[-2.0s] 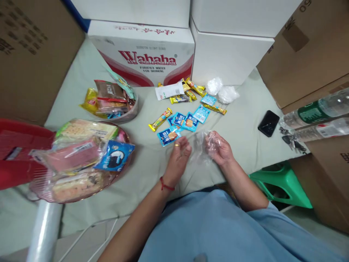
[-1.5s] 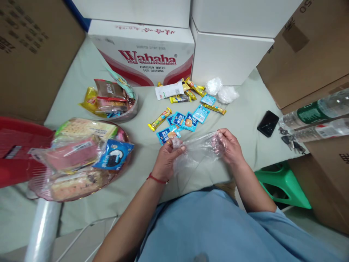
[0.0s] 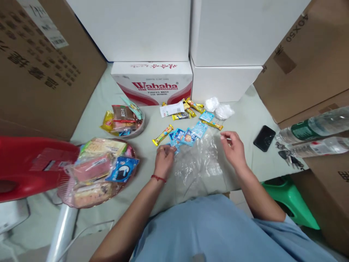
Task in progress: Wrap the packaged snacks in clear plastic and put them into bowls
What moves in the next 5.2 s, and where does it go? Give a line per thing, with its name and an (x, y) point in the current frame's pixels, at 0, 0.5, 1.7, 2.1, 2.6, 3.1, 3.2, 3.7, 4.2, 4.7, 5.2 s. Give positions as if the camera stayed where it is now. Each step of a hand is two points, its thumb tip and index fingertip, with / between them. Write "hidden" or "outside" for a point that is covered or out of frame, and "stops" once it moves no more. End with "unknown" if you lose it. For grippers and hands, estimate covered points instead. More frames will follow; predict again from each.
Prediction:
white snack packet: (172, 109) (172, 109) (172, 109) (175, 115) (201, 121) (207, 121) stops
yellow square biscuit packet: hidden hidden hidden (179, 105) (179, 105) (190, 105) (196, 121) (192, 161) (189, 165) (192, 163) (192, 163)
yellow and dark snack bar: (181, 116) (181, 116) (181, 116) (181, 116) (181, 116) (181, 116) (181, 116) (181, 116) (181, 116) (178, 118) (189, 152)
left hand: (174, 146)/(170, 148) (181, 175)/(187, 164) (182, 171)/(186, 159) (184, 171)/(186, 159) (183, 171)/(186, 159) (187, 176)/(185, 159) (187, 176)/(185, 159) (178, 172)/(181, 158) (180, 178)/(177, 159) stops
right hand: (219, 138)/(218, 135) (208, 153)/(206, 149) (193, 121)/(190, 120) (185, 116)/(182, 114) (194, 111)/(189, 108) (195, 109)/(191, 106) (200, 126)/(197, 125) (196, 165)/(189, 155) (195, 169)/(187, 162) (185, 117)/(182, 115) (193, 153)/(187, 149)

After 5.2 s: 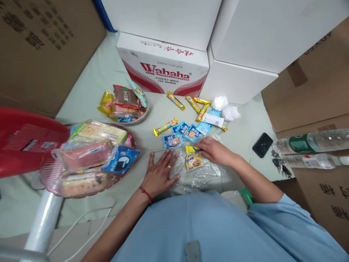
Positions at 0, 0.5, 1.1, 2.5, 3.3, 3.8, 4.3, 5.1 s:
clear plastic wrap sheet: (197, 166) (195, 165) (198, 160) (194, 154) (189, 161) (186, 161) (198, 158) (192, 158)
yellow and dark snack bar: (193, 150) (190, 165) (195, 163) (195, 163) (187, 163) (185, 164) hidden hidden
left hand: (177, 174)/(179, 155) (167, 189)/(181, 174) (173, 170)/(174, 172) (189, 155)/(185, 144) (183, 166)/(183, 151) (172, 165)/(167, 161) (195, 170)/(200, 159) (195, 168)/(196, 167)
right hand: (197, 151)/(191, 146) (195, 166)/(189, 159) (218, 170)/(212, 169) (194, 144)/(192, 135) (196, 167)/(187, 167) (193, 168)/(188, 166) (199, 169)/(193, 168) (198, 159)/(194, 159)

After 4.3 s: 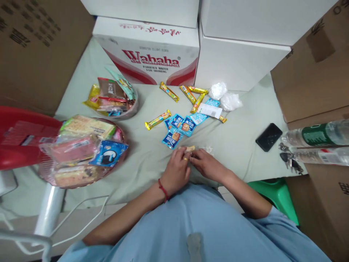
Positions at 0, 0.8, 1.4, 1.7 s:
clear plastic wrap sheet: (191, 151) (184, 152) (180, 152) (168, 164)
yellow square biscuit packet: (190, 150) (183, 151) (180, 152) (170, 164)
left hand: (187, 164)/(193, 153) (187, 162)/(190, 161) (167, 166)/(172, 159) (169, 164)/(170, 152)
right hand: (191, 164)/(186, 162) (190, 153)/(186, 153) (185, 157)/(177, 147) (173, 161)/(165, 156)

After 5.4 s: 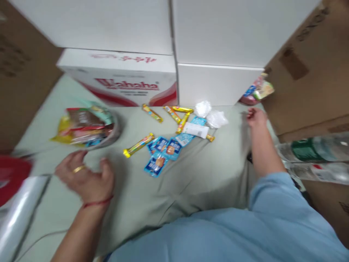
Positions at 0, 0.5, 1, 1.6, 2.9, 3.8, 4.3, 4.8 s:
clear plastic bowl: (94, 129) (101, 135) (149, 126) (57, 148) (38, 165) stops
bunch of assorted snack packets: (86, 125) (96, 130) (150, 128) stops
brown snack packet: (85, 117) (95, 117) (122, 117) (145, 116) stops
crumpled wad of plastic wrap: (217, 119) (217, 119) (217, 119) (217, 119) (217, 119) (219, 124) (168, 180) (160, 181)
left hand: (111, 162)/(91, 146) (108, 148)/(110, 148) (131, 129)/(125, 134) (37, 175)/(33, 185) (147, 169)/(149, 163) unknown
right hand: (252, 106)/(253, 108) (256, 160)/(257, 157) (243, 161)/(244, 159) (233, 160)/(234, 160) (236, 131)/(236, 131) (227, 133)/(229, 135) (213, 145)/(211, 145) (213, 132)/(211, 129)

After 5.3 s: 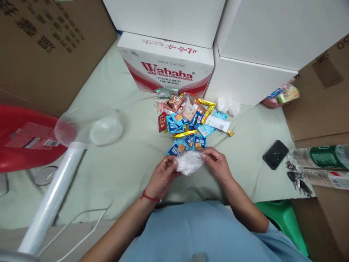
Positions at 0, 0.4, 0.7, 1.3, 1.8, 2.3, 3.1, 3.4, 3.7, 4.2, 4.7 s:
crumpled wad of plastic wrap: (189, 162) (211, 128) (222, 108) stops
clear plastic wrap sheet: hidden (247, 153) (234, 151) (213, 150) (201, 157) (192, 158) (197, 165) (195, 158) (196, 159) (187, 167) (187, 182)
left hand: (180, 160)/(176, 160) (205, 124)/(203, 126) (216, 130)/(211, 124) (210, 155)/(205, 154) (188, 143)/(182, 148) (178, 145)/(174, 149) (165, 150)/(162, 154) (166, 151)/(163, 156) (166, 153)/(164, 158) (160, 157)/(159, 159) (174, 164)/(173, 150)
right hand: (203, 155)/(201, 155) (248, 154)/(250, 154) (244, 156)/(243, 156) (223, 153)/(220, 152) (220, 151)/(218, 150) (201, 147)/(202, 150) (230, 157)/(232, 160) (227, 143)/(225, 142) (183, 158)/(176, 155) (193, 195)/(187, 193) (190, 161)/(195, 160)

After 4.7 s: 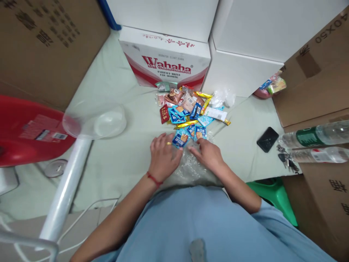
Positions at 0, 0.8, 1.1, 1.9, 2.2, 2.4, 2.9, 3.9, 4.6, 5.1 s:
brown snack packet: (174, 96) (174, 96) (174, 96) (174, 96) (173, 98) (172, 97) (224, 121) (185, 163) (182, 161) (186, 160)
clear plastic wrap sheet: (192, 166) (192, 162) (198, 161) (201, 165) (196, 166) (196, 164) (197, 164) (189, 171) (185, 168) (185, 165)
left hand: (179, 151)/(177, 139) (169, 156)/(167, 149) (183, 161)/(188, 150) (181, 162)/(185, 150) (181, 162)/(185, 151) (181, 162)/(185, 151) (181, 164)/(184, 152) (174, 168)/(175, 154) (170, 168)/(171, 154) (156, 190)/(167, 185)
right hand: (193, 148)/(197, 148) (217, 150)/(218, 153) (223, 154)/(224, 156) (196, 113)/(192, 114) (178, 100)/(174, 97) (172, 96)/(169, 95) (229, 117)/(214, 115) (186, 153)/(185, 149) (191, 163)/(179, 157) (208, 186)/(203, 181)

